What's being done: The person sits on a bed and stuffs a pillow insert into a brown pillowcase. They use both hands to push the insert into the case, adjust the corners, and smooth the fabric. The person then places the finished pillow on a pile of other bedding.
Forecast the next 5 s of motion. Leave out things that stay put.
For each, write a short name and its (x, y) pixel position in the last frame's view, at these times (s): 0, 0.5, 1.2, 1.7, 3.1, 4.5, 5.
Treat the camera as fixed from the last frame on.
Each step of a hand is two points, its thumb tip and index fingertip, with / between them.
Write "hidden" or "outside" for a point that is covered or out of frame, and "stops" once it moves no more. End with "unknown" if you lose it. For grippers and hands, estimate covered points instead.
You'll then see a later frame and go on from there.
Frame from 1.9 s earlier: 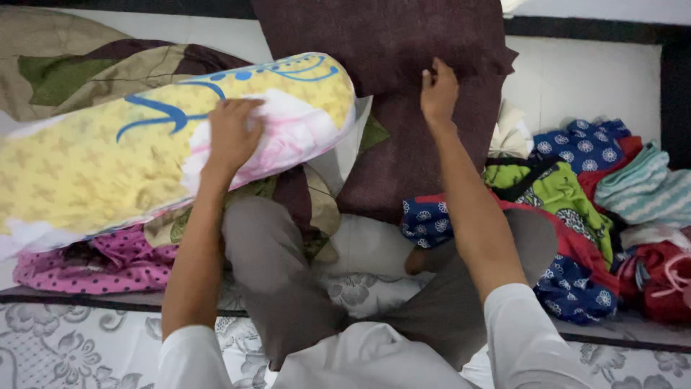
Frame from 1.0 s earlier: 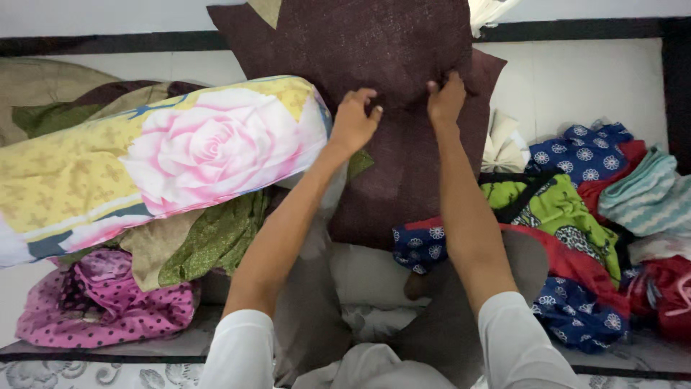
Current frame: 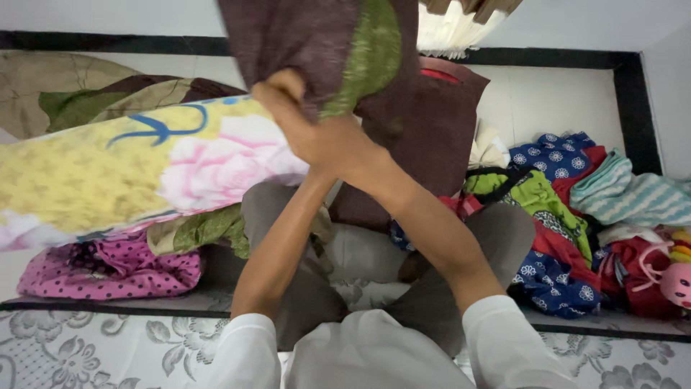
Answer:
yellow and blue rose-print bolster: (140, 173) (140, 173) (149, 100) (147, 85) (82, 133) stops
brown pillowcase with leaf patches: (318, 49) (301, 88) (261, 45) (254, 43) (283, 114) (135, 137) (329, 148)
blue floral pillow insert: hidden hidden hidden hidden (328, 135) (285, 122) (270, 138)
left hand: (349, 109)/(338, 106) (319, 154)/(323, 155) (293, 100)/(287, 91) (305, 105)/(297, 98) (315, 162)/(318, 149) (255, 148)/(235, 171) (259, 143)/(245, 127)
right hand: (285, 104)/(264, 82) (277, 174)/(270, 171) (353, 86)/(373, 53) (368, 66)/(380, 55) (334, 177)/(337, 172) (272, 196)/(253, 192) (294, 158)/(293, 151)

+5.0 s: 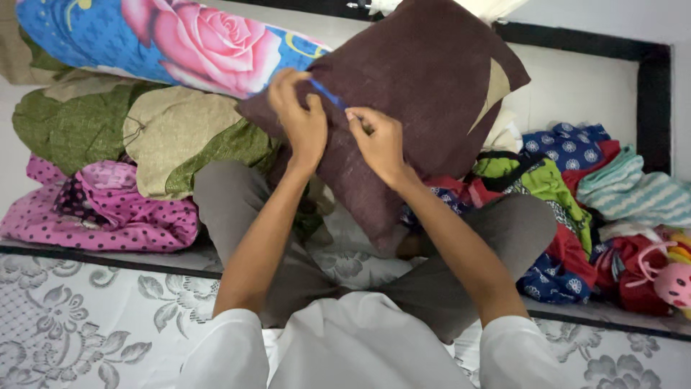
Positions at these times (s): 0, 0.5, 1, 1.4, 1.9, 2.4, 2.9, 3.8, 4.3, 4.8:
brown pillowcase with leaf patches: (405, 103) (410, 95) (418, 89) (421, 86) (432, 83) (446, 84) (459, 86) (467, 89) (475, 90) (485, 84)
blue floral pillow insert: (326, 92) (339, 116) (346, 100) (350, 96) (358, 90) (371, 89) (374, 90) (386, 76) (386, 73) (401, 55)
left hand: (311, 97)/(301, 77) (322, 102)/(276, 97) (301, 96)/(276, 83) (312, 91)/(298, 76) (315, 87)/(309, 76) (336, 90)/(314, 73) (332, 83)/(329, 62) (341, 76)/(324, 59) (349, 90)/(337, 78) (417, 147)/(397, 128)
right hand: (350, 115)/(350, 108) (325, 134)/(320, 127) (345, 117)/(342, 98) (348, 114)/(344, 103) (349, 116)/(338, 88) (380, 92)/(371, 77) (404, 96)/(395, 79) (424, 77)/(422, 59) (433, 56)/(433, 43) (456, 17)/(463, 4)

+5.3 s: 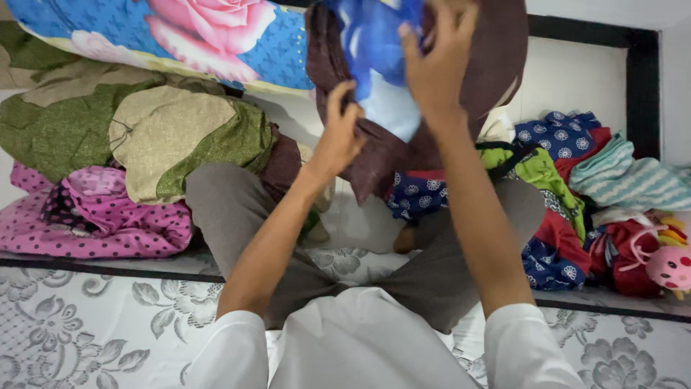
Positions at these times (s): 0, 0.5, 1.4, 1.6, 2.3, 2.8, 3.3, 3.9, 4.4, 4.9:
brown pillowcase with leaf patches: (475, 70) (437, 72) (474, 67) (478, 65) (423, 81) (412, 75) (396, 75) (419, 66) (425, 70) (417, 93)
blue floral pillow insert: (380, 59) (361, 40) (391, 72) (383, 70) (315, 78) (306, 82) (288, 78) (296, 79) (294, 74) (272, 102)
left hand: (362, 139)/(360, 116) (357, 131)/(365, 122) (368, 141)/(367, 121) (351, 106)/(347, 111) (340, 103)/(315, 75) (315, 95)/(310, 103) (286, 88)/(286, 92) (283, 92)/(281, 94) (282, 113)/(284, 100) (271, 82)/(236, 63)
right hand: (405, 31)/(431, 7) (366, 97)/(380, 95) (422, 17)/(439, 38) (411, 39)/(424, 58) (335, 90)/(334, 102) (399, 88)/(415, 71) (424, 96)/(434, 113) (474, 94)/(472, 102) (406, 44)/(427, 11) (374, 79)/(384, 63)

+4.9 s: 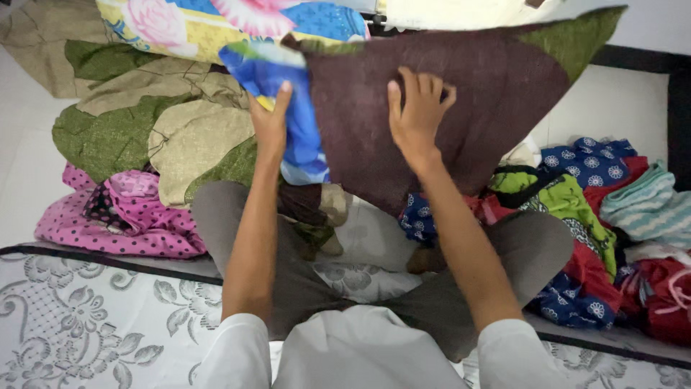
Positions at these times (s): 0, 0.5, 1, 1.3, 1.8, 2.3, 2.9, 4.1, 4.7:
brown pillowcase with leaf patches: (432, 103) (428, 113) (450, 113) (458, 107) (442, 156) (438, 157) (420, 124) (430, 130) (456, 111)
blue floral pillow insert: (292, 108) (289, 120) (293, 111) (299, 119) (304, 189) (302, 191) (300, 133) (293, 116) (303, 109)
left hand: (292, 89)/(260, 71) (291, 85)/(284, 80) (273, 87)/(253, 75) (249, 82)/(259, 81) (294, 137)/(289, 141) (294, 127)/(290, 132) (307, 118)/(300, 124) (291, 107)/(282, 80) (265, 103)/(248, 71)
right hand: (390, 88)/(400, 73) (451, 74)/(453, 61) (523, 73)/(525, 75) (493, 77)/(500, 84) (406, 123)/(424, 112) (433, 103)/(435, 104) (429, 160)/(435, 162) (451, 85)/(452, 75) (523, 72)/(523, 75)

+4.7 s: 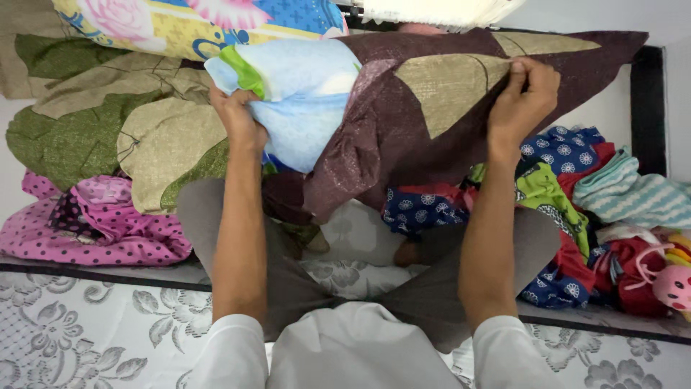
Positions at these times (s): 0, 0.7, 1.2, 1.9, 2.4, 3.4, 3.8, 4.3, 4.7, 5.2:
brown pillowcase with leaf patches: (448, 103) (453, 125) (459, 132) (405, 108) (409, 106) (425, 114) (423, 118) (430, 119) (445, 73) (445, 90)
blue floral pillow insert: (294, 103) (288, 141) (301, 154) (288, 142) (292, 141) (311, 135) (307, 152) (315, 151) (292, 91) (291, 109)
left hand: (254, 97)/(235, 64) (257, 63)/(273, 89) (277, 95)/(270, 109) (284, 112)/(274, 100) (290, 104)/(275, 106) (311, 108)/(301, 97) (317, 97)/(299, 83) (325, 99)/(323, 88) (329, 100)/(327, 87) (320, 78)/(292, 60)
right hand: (513, 62)/(513, 66) (446, 81)/(460, 69) (491, 78)/(493, 79) (405, 125)/(414, 126) (367, 95)/(386, 88) (432, 122)/(440, 122) (424, 140)/(432, 140) (414, 96)/(420, 87) (431, 90)/(436, 88) (402, 81)/(407, 76)

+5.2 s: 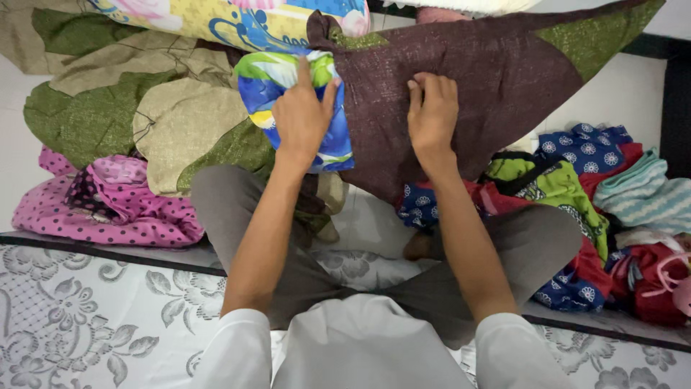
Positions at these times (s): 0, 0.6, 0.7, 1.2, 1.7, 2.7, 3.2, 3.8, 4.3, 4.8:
brown pillowcase with leaf patches: (459, 92) (480, 88) (481, 89) (470, 109) (465, 105) (437, 130) (438, 133) (430, 149) (440, 120) (444, 92)
blue floral pillow insert: (300, 108) (309, 107) (312, 106) (311, 135) (309, 109) (305, 146) (312, 147) (309, 155) (298, 120) (293, 105)
left hand: (330, 77)/(303, 57) (322, 93)/(323, 54) (334, 94)/(330, 50) (362, 130)/(342, 107) (347, 144)/(345, 125) (314, 117)/(315, 108) (322, 120)/(322, 121) (327, 108)/(324, 98) (313, 81)/(309, 83) (340, 78)/(323, 47)
right hand: (414, 82)/(420, 76) (457, 81)/(465, 72) (446, 77)/(461, 52) (426, 134)/(452, 68) (433, 138)/(456, 103) (433, 110)/(443, 103) (466, 109)/(478, 95) (425, 106)/(430, 105) (450, 85)/(445, 86) (442, 119)/(446, 119)

